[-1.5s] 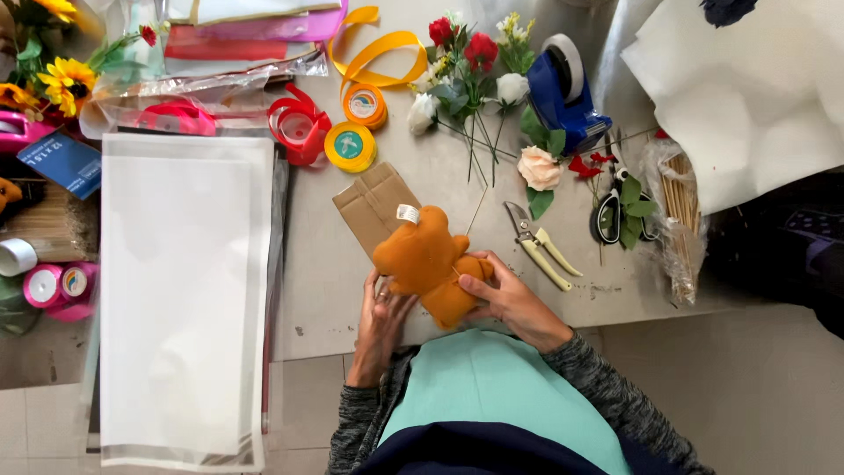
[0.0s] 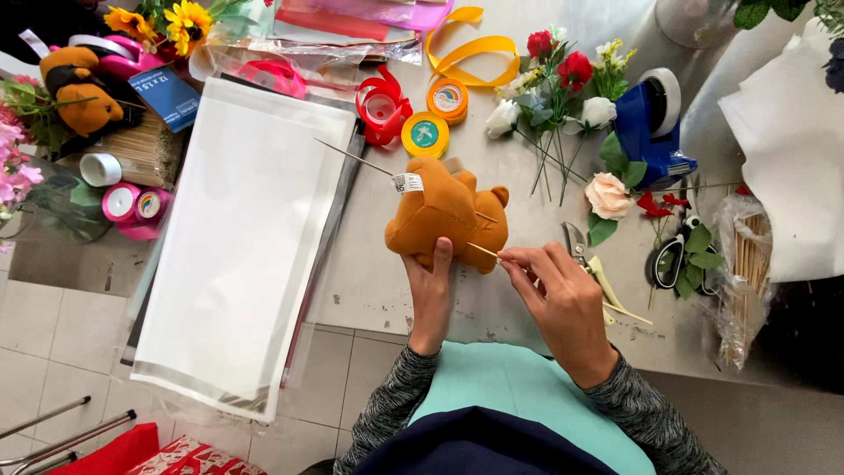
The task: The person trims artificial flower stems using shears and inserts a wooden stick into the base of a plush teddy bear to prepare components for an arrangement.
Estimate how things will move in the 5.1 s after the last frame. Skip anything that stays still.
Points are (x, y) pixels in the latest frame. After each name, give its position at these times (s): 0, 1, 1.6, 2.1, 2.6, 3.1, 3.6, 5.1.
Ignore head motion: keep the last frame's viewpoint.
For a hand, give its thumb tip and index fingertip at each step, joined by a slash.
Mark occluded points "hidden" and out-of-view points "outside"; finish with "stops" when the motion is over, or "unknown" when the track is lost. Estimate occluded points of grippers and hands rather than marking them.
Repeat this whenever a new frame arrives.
orange plush teddy bear: (446, 219) (467, 224) (471, 232) (479, 242) (473, 237) (472, 244) (496, 263) (539, 217)
wooden skewer: (559, 284) (569, 277) (581, 299) (575, 303) (577, 300) (601, 309) (597, 323) (579, 269)
wooden skewer: (389, 173) (429, 160) (435, 164) (437, 169) (434, 165) (434, 168) (458, 195) (493, 158)
left hand: (446, 232)/(419, 214) (508, 249)/(481, 212) (508, 264)/(510, 248) (514, 287)/(502, 295) (515, 282)/(512, 282) (502, 276)/(507, 260) (528, 301)/(535, 304) (504, 224)/(491, 188)
right hand: (504, 264)/(501, 257) (524, 253)/(523, 243) (533, 272)/(536, 268) (534, 281)/(535, 274) (535, 279)/(535, 272) (542, 283)/(544, 273) (541, 287)/(541, 282) (571, 272)/(573, 267)

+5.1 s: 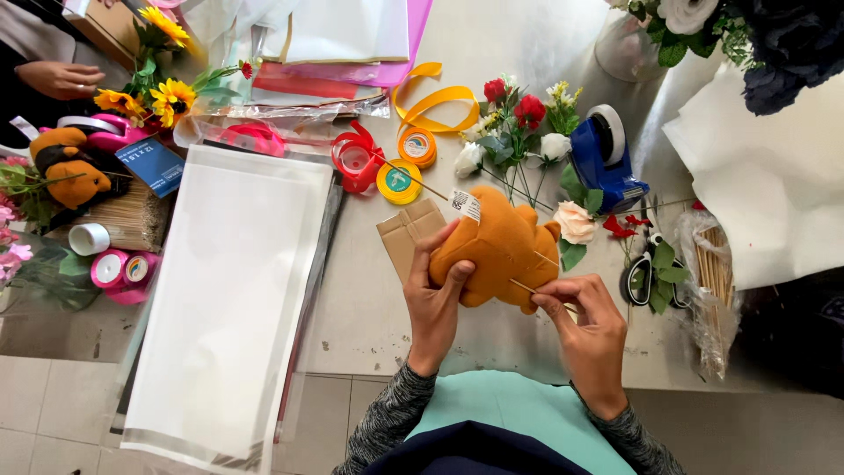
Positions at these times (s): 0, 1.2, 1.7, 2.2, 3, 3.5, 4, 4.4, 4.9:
orange plush teddy bear: (498, 251) (509, 267) (505, 261) (506, 260) (511, 262) (461, 252) (440, 250) (432, 241) (456, 251)
wooden skewer: (543, 296) (553, 305) (549, 304) (548, 303) (524, 282) (474, 283) (481, 273) (467, 268) (435, 245)
wooden skewer: (451, 201) (470, 217) (463, 214) (468, 216) (476, 223) (413, 197) (409, 180) (386, 172) (415, 182)
left hand: (466, 260)/(454, 227) (481, 276)/(480, 254) (460, 271)/(455, 251) (465, 269)/(470, 259) (479, 274)/(481, 273) (398, 233)/(407, 239) (414, 304)/(425, 237) (456, 270)/(462, 240) (487, 295)/(495, 290)
right hand: (537, 298)/(538, 293) (536, 300)/(539, 298) (532, 301)/(537, 297) (534, 299)/(537, 296) (535, 299)/(542, 297) (510, 325)/(520, 308) (511, 302)/(515, 299) (509, 308)/(519, 299) (507, 306)/(502, 309)

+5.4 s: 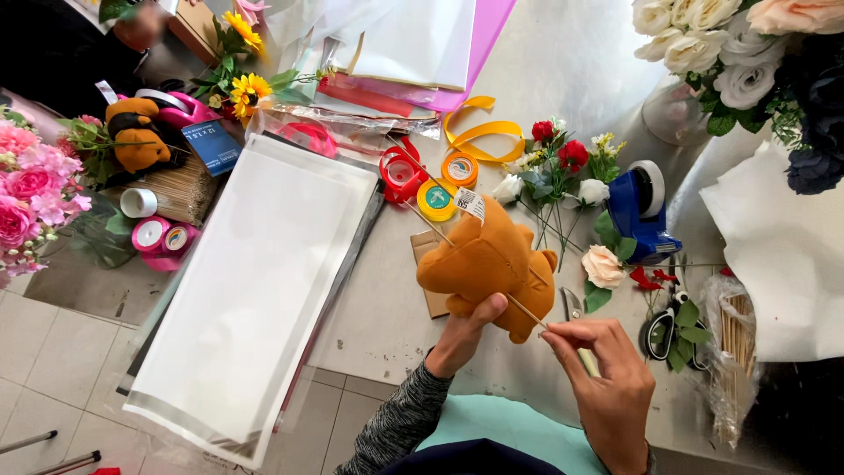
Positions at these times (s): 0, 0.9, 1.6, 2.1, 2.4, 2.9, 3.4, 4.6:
orange plush teddy bear: (488, 267) (494, 281) (503, 276) (506, 281) (505, 282) (519, 286) (523, 283) (525, 268)
wooden skewer: (475, 265) (450, 261) (454, 241) (465, 247) (463, 243) (487, 238) (492, 231) (522, 290)
wooden skewer: (459, 205) (452, 221) (466, 209) (489, 212) (488, 213) (515, 218) (523, 212) (551, 281)
left hand: (503, 297)/(503, 270) (516, 323)/(515, 326) (501, 303)/(520, 281) (511, 311)/(521, 290) (511, 310)/(523, 289) (518, 313)/(533, 296) (521, 311)/(536, 301) (515, 283)/(533, 270)
right hand: (545, 339)/(551, 327) (541, 331)/(543, 323) (542, 321)/(551, 300) (560, 312)/(561, 300) (556, 314)/(557, 303) (537, 339)/(562, 299) (535, 333)/(560, 301) (565, 305)/(562, 283)

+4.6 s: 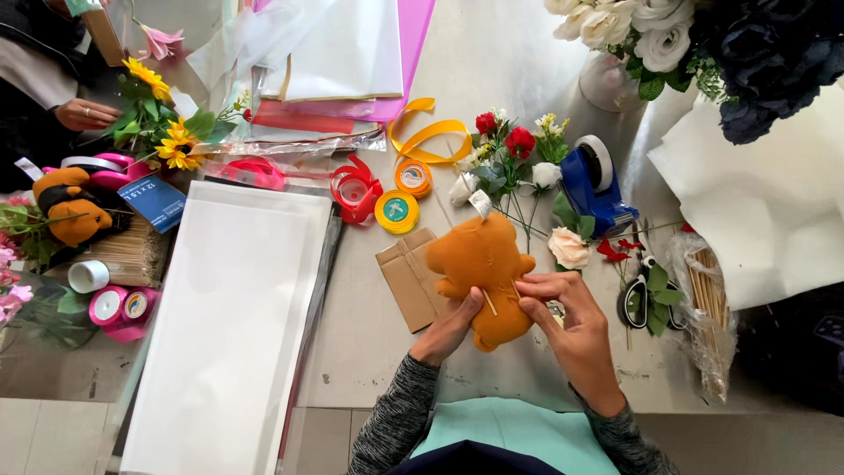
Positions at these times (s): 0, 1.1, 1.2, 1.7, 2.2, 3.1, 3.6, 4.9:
orange plush teddy bear: (484, 274) (626, 271) (625, 278) (668, 283) (695, 173) (452, 136) (453, 176) (485, 176)
cardboard-wrapped foam block: (411, 280) (420, 280) (424, 278) (425, 291) (476, 275) (463, 280) stops
wooden skewer: (485, 297) (519, 258) (521, 255) (551, 275) (555, 252) (434, 240) (457, 264) (442, 276)
wooden skewer: (512, 282) (538, 273) (540, 272) (553, 252) (538, 232) (468, 235) (489, 255) (496, 268)
left hand: (476, 292)/(497, 270) (413, 266)/(367, 262) (424, 267)/(372, 259) (427, 293)/(374, 265) (463, 290)/(453, 256) (479, 239)/(488, 215) (457, 206)/(474, 162) (498, 249)/(502, 245)
right hand: (526, 307)/(521, 284) (700, 283)/(655, 272) (712, 287)/(667, 279) (743, 298)/(745, 259) (783, 161)/(764, 87) (440, 69)/(433, 51) (507, 166)/(474, 57) (495, 191)/(500, 114)

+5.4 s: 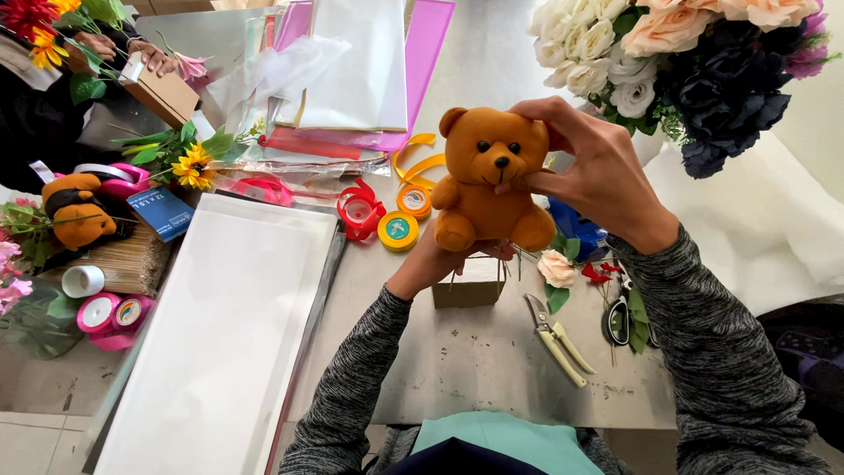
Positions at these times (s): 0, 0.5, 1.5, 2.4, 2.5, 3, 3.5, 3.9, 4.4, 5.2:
orange plush teddy bear: (492, 181) (456, 150) (492, 163) (481, 185) (480, 187) (477, 190) (470, 184) (470, 185) (465, 185) (476, 175)
wooden skewer: (452, 277) (445, 254) (446, 249) (435, 255) (435, 257) (433, 260) (434, 258) (436, 258) (435, 259) (441, 252)
wooden skewer: (498, 269) (487, 247) (492, 238) (489, 244) (489, 245) (488, 246) (487, 242) stops
left hand: (506, 247)/(501, 227) (484, 211)/(478, 196) (450, 245)/(457, 236) (445, 253)/(448, 240) (445, 253)/(448, 240) (445, 254)/(448, 240) (448, 251)/(452, 239) (449, 250)/(455, 239) (447, 250)/(454, 242) (446, 255)/(454, 247)
right hand: (510, 177)/(515, 119) (549, 188)/(538, 159) (490, 240)/(484, 236) stops

